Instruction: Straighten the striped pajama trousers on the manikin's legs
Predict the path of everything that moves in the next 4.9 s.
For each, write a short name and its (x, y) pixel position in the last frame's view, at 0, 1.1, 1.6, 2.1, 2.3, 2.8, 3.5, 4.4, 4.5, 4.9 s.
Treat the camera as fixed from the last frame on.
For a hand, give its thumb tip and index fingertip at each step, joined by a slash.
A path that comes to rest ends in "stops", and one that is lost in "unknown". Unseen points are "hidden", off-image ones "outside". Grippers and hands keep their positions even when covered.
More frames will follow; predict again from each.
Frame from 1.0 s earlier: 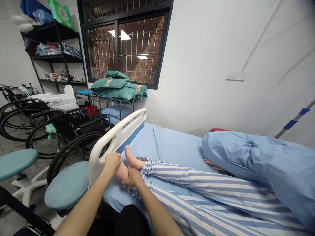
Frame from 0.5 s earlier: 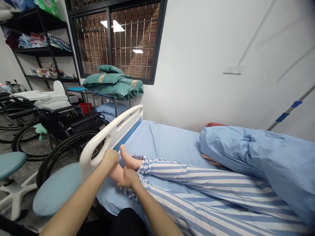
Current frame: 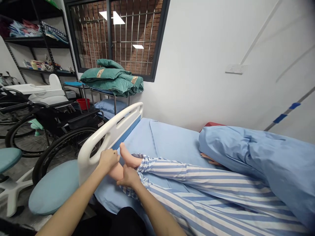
manikin's bare foot: (128, 157) (128, 157) (124, 148) stops
left hand: (117, 154)/(115, 156) (118, 154)/(114, 158) (114, 163)/(112, 162) (117, 159)/(117, 160) (113, 162)/(112, 160) unknown
right hand: (118, 186)/(123, 172) (127, 161)/(126, 159) (127, 165)/(129, 160) (127, 165)/(129, 157) stops

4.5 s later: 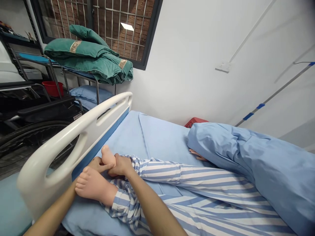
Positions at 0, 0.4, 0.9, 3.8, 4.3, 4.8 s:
manikin's bare foot: (94, 186) (94, 186) (94, 186) (95, 191) (92, 197) (95, 194)
manikin's bare foot: (108, 157) (108, 156) (106, 158) (114, 180) stops
left hand: (86, 175)/(91, 178) (87, 175)/(93, 176) (87, 174)/(94, 172) (97, 180)/(95, 174) (97, 186)/(94, 181) (94, 179)/(91, 174)
right hand: (110, 174)/(115, 162) (111, 173)/(115, 161) (111, 173)/(116, 161) (100, 209)/(105, 184) stops

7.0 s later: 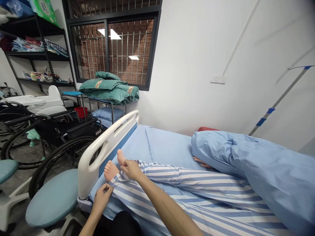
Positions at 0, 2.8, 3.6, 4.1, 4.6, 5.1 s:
blue-and-white striped pajama trousers: (194, 196) (236, 228) (198, 201) (198, 198) (187, 183) (180, 179)
left hand: (113, 186)/(110, 193) (136, 202)/(136, 195) (132, 202)/(134, 203) (135, 204)/(135, 208) (144, 156)/(142, 162) (142, 159)/(141, 163)
right hand: (123, 167)/(124, 167) (161, 196)/(160, 194) (149, 182)/(147, 186) (150, 182)/(148, 187) (151, 180)/(148, 184) (144, 165)/(148, 173)

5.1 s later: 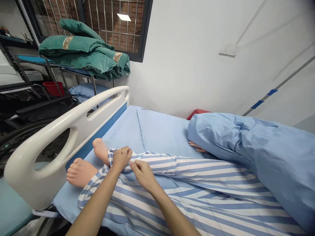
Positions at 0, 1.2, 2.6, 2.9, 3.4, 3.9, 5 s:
blue-and-white striped pajama trousers: (186, 188) (194, 185) (189, 182) (185, 182) (189, 185) (194, 183) (198, 186)
left hand: (129, 150)/(128, 154) (130, 144)/(128, 146) (131, 139)/(132, 146) (132, 144)/(134, 150) (135, 146)/(135, 151) (141, 143)/(142, 150) (147, 145)/(148, 149)
right hand: (131, 161)/(136, 172) (140, 145)/(141, 153) (135, 141)/(132, 148) (135, 141)/(135, 148) (139, 143)/(138, 151) (144, 142)/(142, 149) (152, 141)/(149, 149)

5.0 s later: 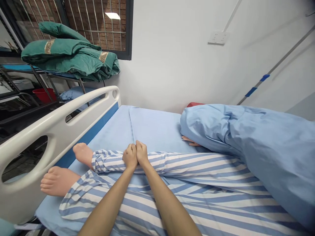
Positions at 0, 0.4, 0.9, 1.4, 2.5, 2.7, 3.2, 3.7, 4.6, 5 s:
blue-and-white striped pajama trousers: (175, 186) (178, 187) (180, 186) (183, 186) (177, 185) (179, 186) (178, 183) (184, 184) (188, 186) (199, 194)
left hand: (133, 145)/(135, 149) (133, 146)/(136, 150) (142, 142)/(144, 149) (144, 145)/(147, 150) (157, 146)/(158, 151) (158, 145)/(158, 152) (170, 147)/(170, 150) (173, 146)/(173, 153) (184, 146)/(186, 153) (197, 145)/(199, 152)
right hand: (137, 141)/(134, 149) (141, 143)/(141, 152) (147, 142)/(146, 149) (153, 142)/(154, 150) (170, 142)/(171, 151) (172, 143)/(172, 152) (176, 141)/(177, 148) (185, 143)/(186, 152) (196, 144)/(198, 154) (202, 142)/(200, 150)

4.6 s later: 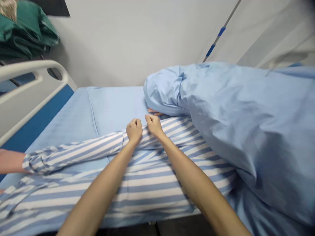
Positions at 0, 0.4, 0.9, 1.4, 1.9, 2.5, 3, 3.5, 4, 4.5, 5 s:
blue-and-white striped pajama trousers: (140, 157) (149, 160) (146, 161) (151, 157) (141, 159) (122, 168) (117, 163) (111, 163) (110, 163) (119, 161) (124, 160)
left hand: (138, 120)/(140, 126) (148, 116)/(152, 122) (152, 118)/(154, 124) (157, 114)/(159, 119) (144, 117)/(145, 125) (36, 143)/(43, 154) (57, 146)/(64, 148) (53, 149)/(61, 147) (60, 140)/(68, 143) (63, 141)/(70, 144) (64, 130)/(73, 137)
right hand: (146, 115)/(149, 124) (152, 111)/(152, 120) (156, 111)/(153, 118) (161, 107)/(158, 113) (171, 109)/(171, 117) (167, 111)/(167, 118) (111, 117)/(115, 124) (51, 142)/(56, 150) (56, 136)/(63, 143) (58, 137)/(64, 145) (68, 132)/(70, 141)

